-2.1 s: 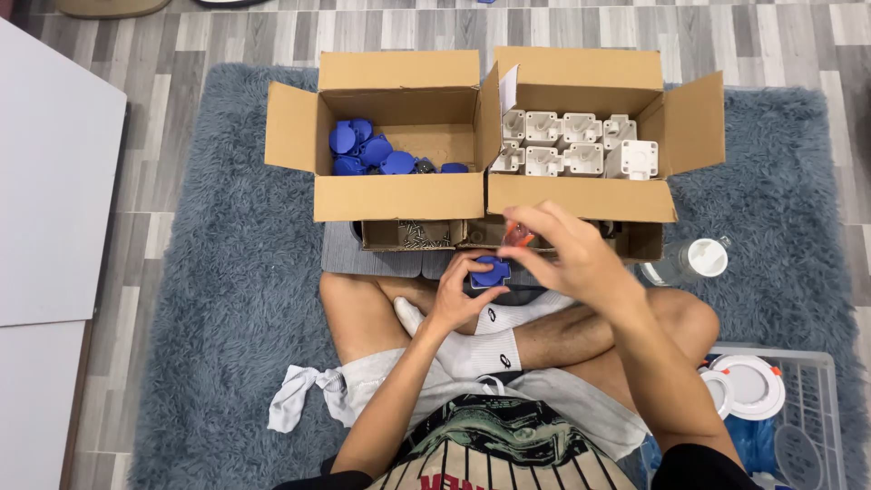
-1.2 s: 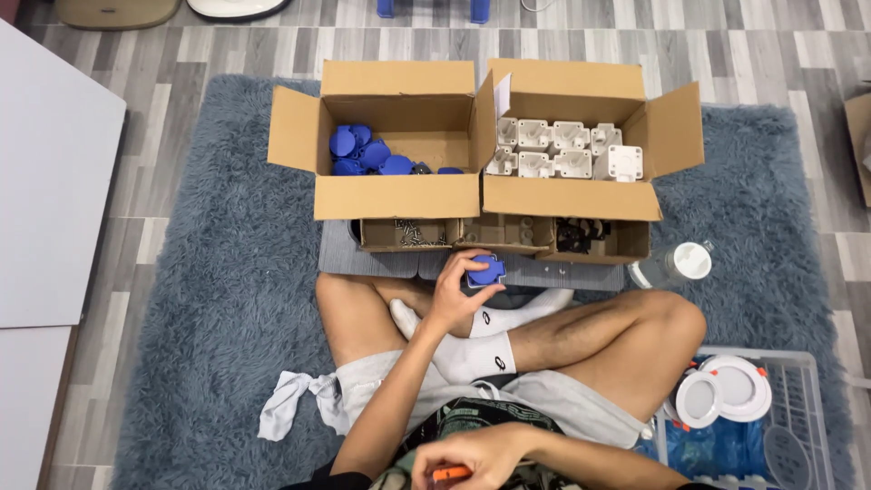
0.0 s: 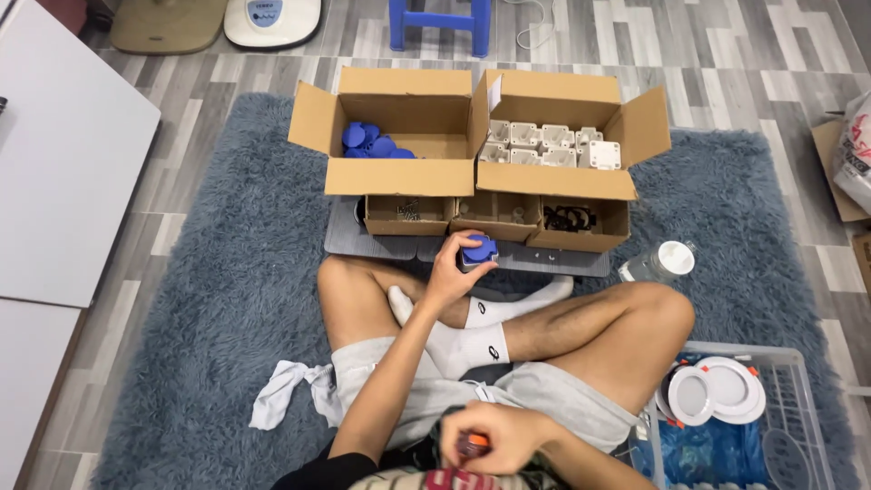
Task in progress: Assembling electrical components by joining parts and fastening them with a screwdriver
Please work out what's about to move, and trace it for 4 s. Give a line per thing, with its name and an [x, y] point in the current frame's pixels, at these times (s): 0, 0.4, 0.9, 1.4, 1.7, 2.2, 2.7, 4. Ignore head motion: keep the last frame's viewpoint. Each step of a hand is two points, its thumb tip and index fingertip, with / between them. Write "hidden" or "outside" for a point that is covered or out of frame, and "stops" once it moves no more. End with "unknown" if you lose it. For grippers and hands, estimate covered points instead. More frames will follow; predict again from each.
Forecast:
orange-handled screwdriver: [474, 444] [463, 468] [478, 383] [544, 312] [546, 237] [482, 203] [486, 207] [497, 211]
left hand: [493, 267]/[477, 249] [493, 265]/[477, 246] [486, 265]/[478, 244] [497, 271]/[485, 245] [496, 272]/[484, 246] [496, 275]/[485, 244] [483, 259]/[473, 233] [434, 222]/[426, 201]
right hand: [467, 468]/[460, 464] outside [469, 395]/[453, 394] [530, 313]/[526, 306] [540, 249]/[580, 220] [477, 208]/[493, 193] [479, 212]/[495, 196] [499, 213]/[514, 192]

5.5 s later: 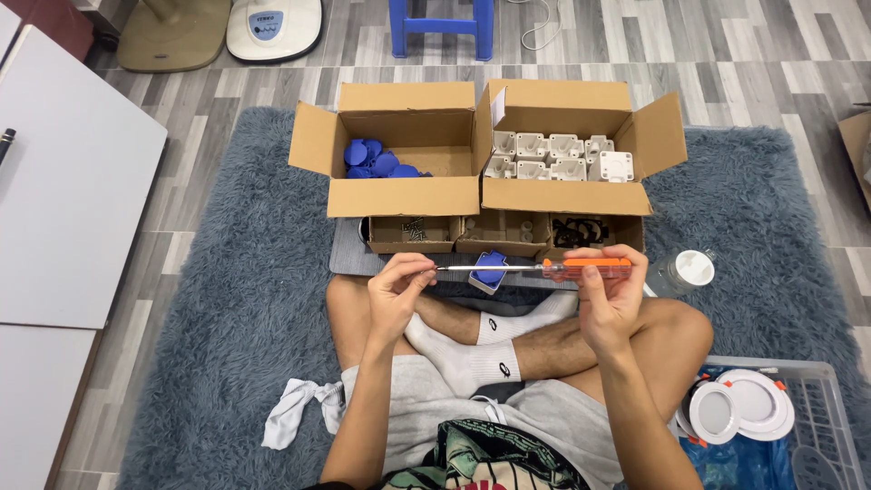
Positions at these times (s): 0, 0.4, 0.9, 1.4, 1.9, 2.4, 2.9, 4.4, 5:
orange-handled screwdriver: [555, 268] [554, 268] [554, 270] [565, 260] [581, 251] [563, 222] [539, 228] [532, 237] [528, 235]
small metal screw: [438, 268] [441, 269] [441, 272] [457, 279] [479, 270] [504, 259] [499, 265] hidden hidden
left hand: [432, 271]/[432, 263] [435, 275]/[433, 266] [436, 275]/[436, 268] [464, 289]/[459, 273] [499, 303]/[486, 263] [499, 290]/[486, 260] [501, 293]/[490, 263] stops
right hand: [592, 265]/[611, 250] [593, 265]/[611, 249] [591, 268]/[611, 253] [594, 260]/[629, 224] [592, 252]/[627, 206] [572, 223]/[598, 182] [542, 231]/[554, 186] [516, 231]/[519, 195] [503, 230]/[522, 190]

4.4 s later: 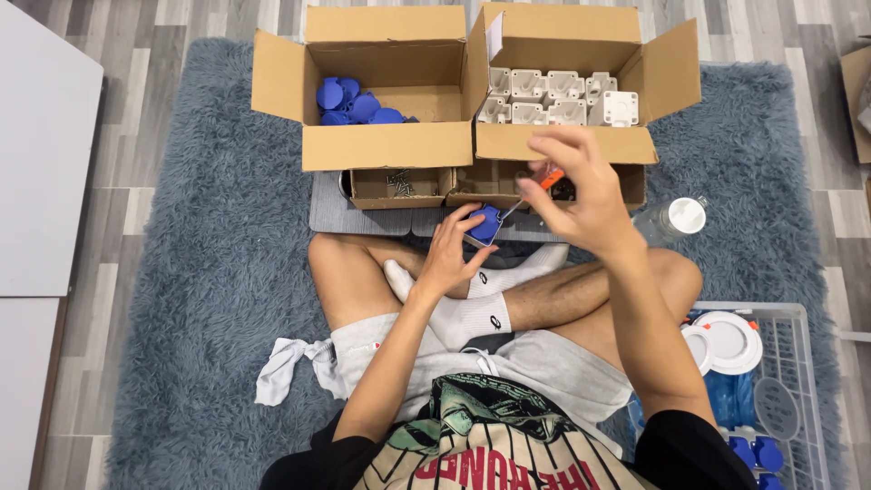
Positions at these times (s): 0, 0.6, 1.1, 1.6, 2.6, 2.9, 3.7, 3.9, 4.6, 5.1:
orange-handled screwdriver: [542, 185] [536, 182] [526, 185] [523, 191] [534, 181] [531, 183] [534, 186] [532, 179] [534, 178] [526, 185]
right hand: [523, 178]/[530, 136] [507, 177]/[531, 131] [527, 193]/[522, 145] [522, 203]/[510, 150] [515, 187]/[525, 140] [514, 183]/[522, 137] [540, 193]/[523, 137] [523, 190]/[523, 142] [524, 190]/[522, 146] [537, 198]/[514, 146]

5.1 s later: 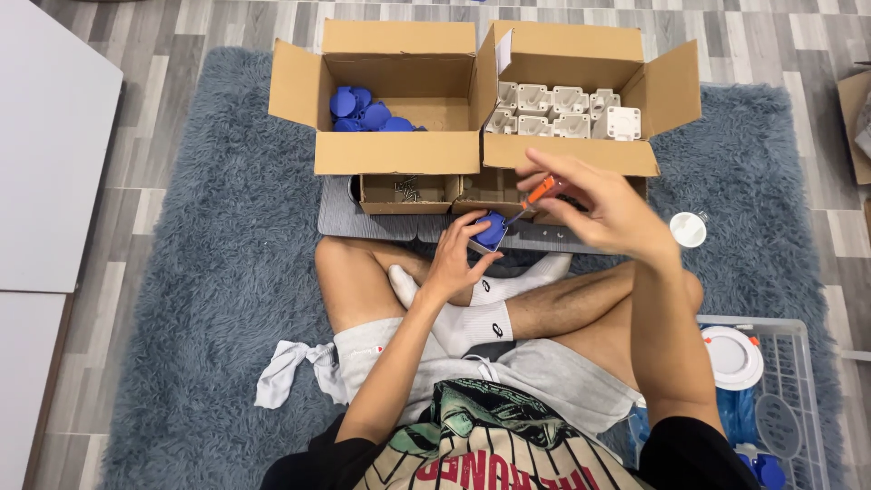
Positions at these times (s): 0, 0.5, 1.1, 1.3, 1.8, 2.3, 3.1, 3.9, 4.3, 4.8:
orange-handled screwdriver: [536, 193] [537, 197] [580, 196] [639, 250] [634, 326] [640, 329] [627, 331] [618, 325] [613, 325] [608, 326]
left hand: [502, 255]/[490, 222] [501, 255]/[491, 222] [501, 254]/[492, 220] [482, 270]/[472, 246] [515, 420]/[511, 391] [494, 412]/[498, 414] [506, 423]/[534, 407] [502, 388]/[526, 384] [503, 393]/[529, 384] [501, 406]/[527, 393]
right hand: [546, 206]/[526, 155] [530, 200]/[511, 162] [564, 202]/[596, 155] [649, 264]/[690, 203] [659, 310]/[657, 270] [670, 317]/[665, 275] [651, 317]/[646, 277] [637, 310]/[633, 271] [629, 309]/[627, 270] [625, 311]/[621, 271]

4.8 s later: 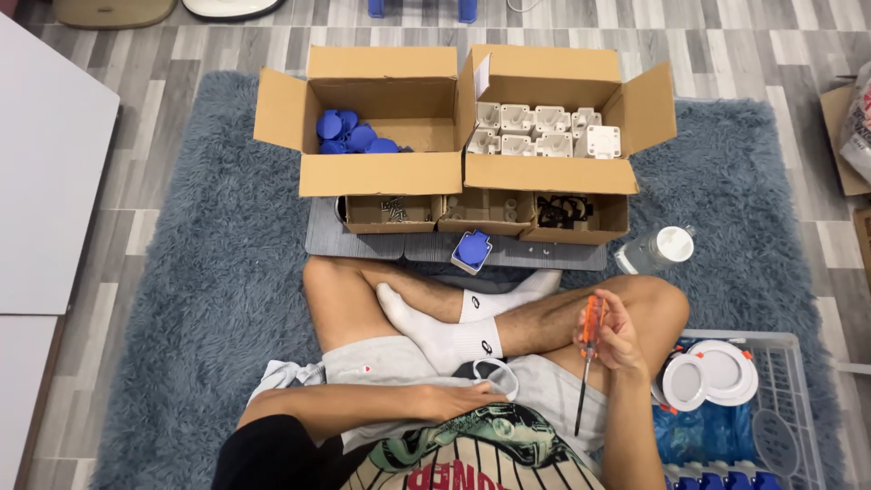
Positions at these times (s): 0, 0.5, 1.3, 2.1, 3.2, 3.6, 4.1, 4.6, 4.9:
orange-handled screwdriver: [588, 346] [594, 344] [496, 237] [451, 225] [546, 258] [548, 260] [548, 258] [541, 257] [563, 246]
small metal screw: hidden hidden hidden hidden [419, 256] [421, 263] [416, 255] [413, 256] [436, 263]
left hand: [483, 427]/[510, 414] [497, 404]/[509, 404] [428, 304]/[429, 305] [426, 304]/[425, 307] [414, 262]/[414, 252] [417, 268]/[410, 263] [410, 259]/[405, 256] [411, 259]/[404, 255] [440, 273]/[433, 259]
right hand: [604, 330]/[599, 289] [609, 329]/[606, 281] [499, 266]/[523, 233] [443, 228]/[449, 218] [594, 256]/[606, 244] [603, 256]/[610, 244] [602, 260]/[614, 246] [587, 263]/[608, 246] [606, 242]/[643, 207]

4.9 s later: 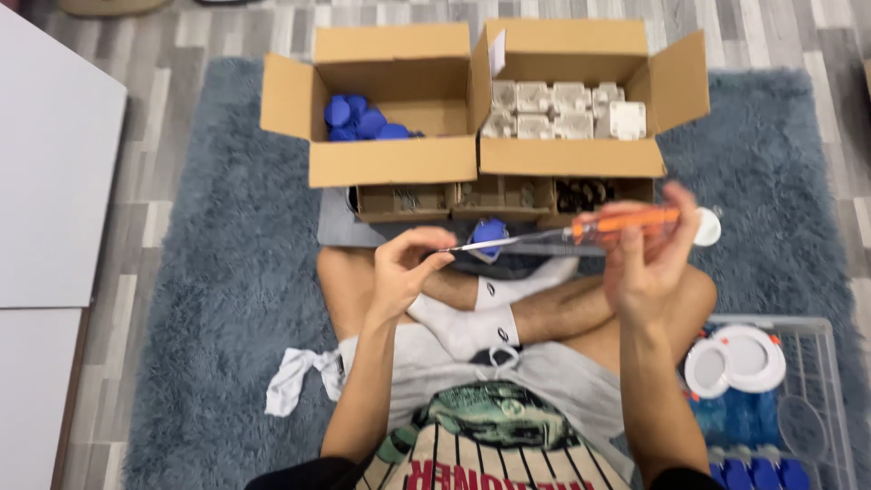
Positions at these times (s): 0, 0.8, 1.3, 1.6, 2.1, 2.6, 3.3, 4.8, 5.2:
orange-handled screwdriver: [588, 229] [569, 200] [556, 210] [551, 219] [552, 223] [551, 220] [543, 221] [535, 225] [530, 229]
small metal screw: [450, 249] [500, 235] [495, 238] [496, 238] [496, 240] [495, 240] hidden hidden hidden
left hand: [455, 258]/[446, 244] [492, 254]/[491, 220] [506, 251]/[485, 216] stops
right hand: [637, 225]/[680, 187] [579, 198]/[608, 159] [567, 210]/[593, 166] [567, 219]/[591, 177] [568, 224]/[594, 183] [568, 224]/[593, 182] [514, 216]/[539, 171] [513, 217]/[535, 181] [537, 237]/[523, 196]

